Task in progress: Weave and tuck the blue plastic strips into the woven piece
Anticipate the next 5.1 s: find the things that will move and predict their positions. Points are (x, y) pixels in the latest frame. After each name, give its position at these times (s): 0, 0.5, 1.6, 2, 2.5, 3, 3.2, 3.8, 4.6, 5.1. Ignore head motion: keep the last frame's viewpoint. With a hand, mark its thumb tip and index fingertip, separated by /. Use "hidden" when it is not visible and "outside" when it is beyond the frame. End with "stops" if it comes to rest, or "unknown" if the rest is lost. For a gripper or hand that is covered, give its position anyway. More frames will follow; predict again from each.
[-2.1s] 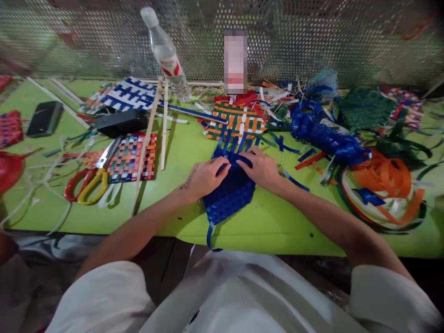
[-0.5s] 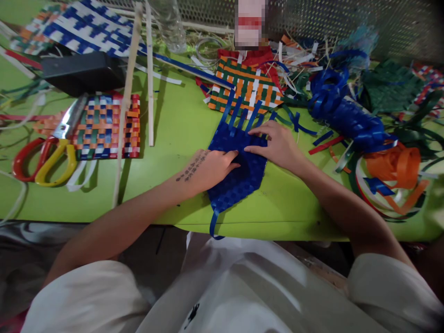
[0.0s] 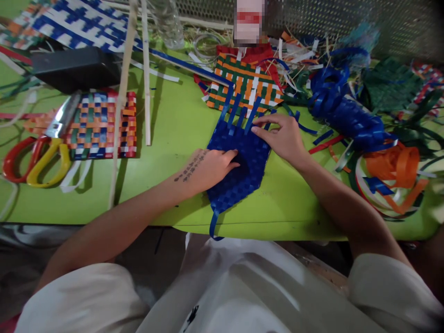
left hand: (235, 163)/(236, 152) (236, 163)/(236, 152) (236, 163)/(235, 152) (235, 163)/(235, 153) (234, 163)/(242, 149) (234, 162)/(241, 151) (232, 148)/(226, 128) (225, 153)/(223, 127) (231, 150)/(227, 134) (222, 153)/(220, 129)
right hand: (253, 128)/(251, 124) (248, 135)/(246, 133) (248, 136)/(243, 136) (255, 146)/(244, 135) (262, 132)/(247, 127) (262, 143)/(246, 141) (261, 140)/(246, 138) (242, 142)/(234, 136) (242, 142)/(234, 137) (292, 132)/(277, 127)

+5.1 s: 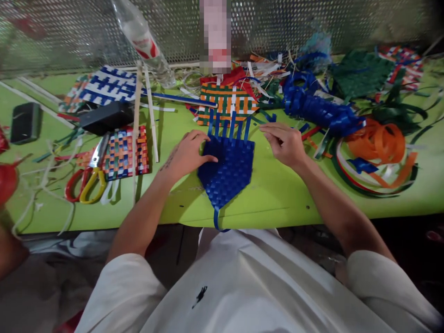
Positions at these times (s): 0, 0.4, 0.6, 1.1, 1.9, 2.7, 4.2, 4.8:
blue woven plastic piece: (226, 167) (227, 169) (228, 170) (227, 168) (223, 169) (225, 178) stops
left hand: (216, 159)/(211, 141) (216, 161)/(211, 145) (215, 160)/(213, 146) (214, 150)/(210, 145) (220, 149)/(211, 132) (221, 150)/(211, 129) (250, 177)/(253, 165) (249, 178)/(247, 163)
right hand: (266, 133)/(254, 131) (259, 145)/(250, 145) (265, 149)/(249, 147) (261, 148)/(246, 149) (249, 149)/(248, 145) (255, 158)/(254, 160) (253, 151)/(249, 153) (247, 157)/(244, 160)

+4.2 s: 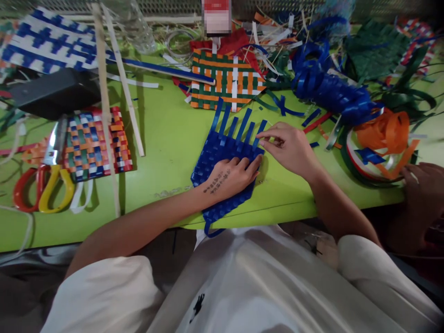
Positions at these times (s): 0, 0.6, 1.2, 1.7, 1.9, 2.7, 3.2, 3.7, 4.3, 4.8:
left hand: (256, 170)/(257, 157) (255, 172)/(252, 155) (255, 170)/(251, 156) (254, 168)/(251, 156) (253, 168)/(251, 156) (246, 171)/(242, 153) (247, 170)/(242, 152) (238, 166)/(234, 150) stops
right hand: (261, 141)/(255, 143) (252, 148)/(248, 150) (250, 148)/(250, 148) (249, 148)/(251, 149) (250, 149)/(251, 150) (245, 143)/(239, 143) (242, 146)/(241, 146) (245, 143)/(241, 142) (236, 140)/(232, 145) (239, 139)/(236, 143)

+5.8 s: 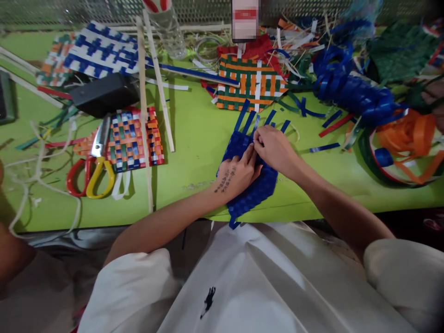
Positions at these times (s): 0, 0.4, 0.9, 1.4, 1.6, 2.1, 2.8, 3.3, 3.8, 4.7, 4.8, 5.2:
left hand: (258, 164)/(255, 147) (257, 164)/(250, 145) (258, 164)/(247, 145) (259, 164)/(247, 147) (260, 164)/(247, 146) (244, 155)/(232, 136) (245, 157)/(230, 142) (246, 158)/(232, 145) (243, 157)/(231, 147) (258, 161)/(250, 138) (257, 161)/(246, 139) (259, 161)/(253, 141)
right hand: (256, 140)/(251, 142) (258, 134)/(248, 133) (249, 136)/(246, 140) (249, 138)/(245, 141) (248, 138)/(245, 142) (243, 126)/(236, 126) (232, 133)/(228, 139) (233, 134)/(231, 139) (230, 137)/(227, 141) (278, 137)/(273, 135) (276, 139)/(271, 140) (273, 147)/(266, 141)

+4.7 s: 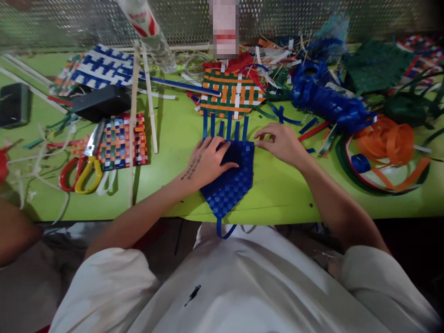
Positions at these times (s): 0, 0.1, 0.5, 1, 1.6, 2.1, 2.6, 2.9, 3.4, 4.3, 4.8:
blue woven plastic piece: (226, 174) (226, 173) (228, 173) (228, 172) (227, 173) (228, 173) (228, 140) (240, 101) (222, 86) (247, 163) (248, 165)
left hand: (237, 165)/(230, 143) (237, 165)/(227, 144) (238, 165)/(234, 146) (238, 165)/(234, 147) (237, 164)/(233, 148) (238, 164)/(232, 149) (261, 179)/(241, 133) (229, 134)/(222, 84) (189, 81)/(163, 31) (231, 165)/(218, 138) (231, 165)/(217, 139)
right hand: (256, 142)/(252, 140) (254, 145)/(249, 145) (252, 152)/(247, 146) (250, 155)/(246, 149) (249, 150)/(248, 138) (247, 151)/(253, 142) (259, 128)/(266, 123) (274, 151)/(280, 101) (233, 214)/(233, 219) (222, 135)/(228, 136) (222, 131)/(220, 131)

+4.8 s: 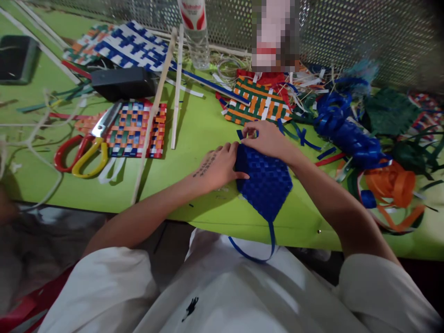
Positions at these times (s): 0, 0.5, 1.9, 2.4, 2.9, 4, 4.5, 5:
left hand: (246, 176)/(237, 147) (247, 176)/(238, 146) (245, 170)/(239, 147) (236, 145)/(245, 136) (245, 142)/(250, 137) (247, 148)/(250, 141) (244, 149)/(245, 134) (246, 154)/(246, 146)
right hand: (245, 141)/(244, 140) (248, 146)/(244, 141) (244, 167)/(246, 141) (254, 153)/(249, 137) (257, 149)/(252, 138) (245, 152)/(249, 141) (244, 149)/(246, 140) (251, 147)/(246, 141)

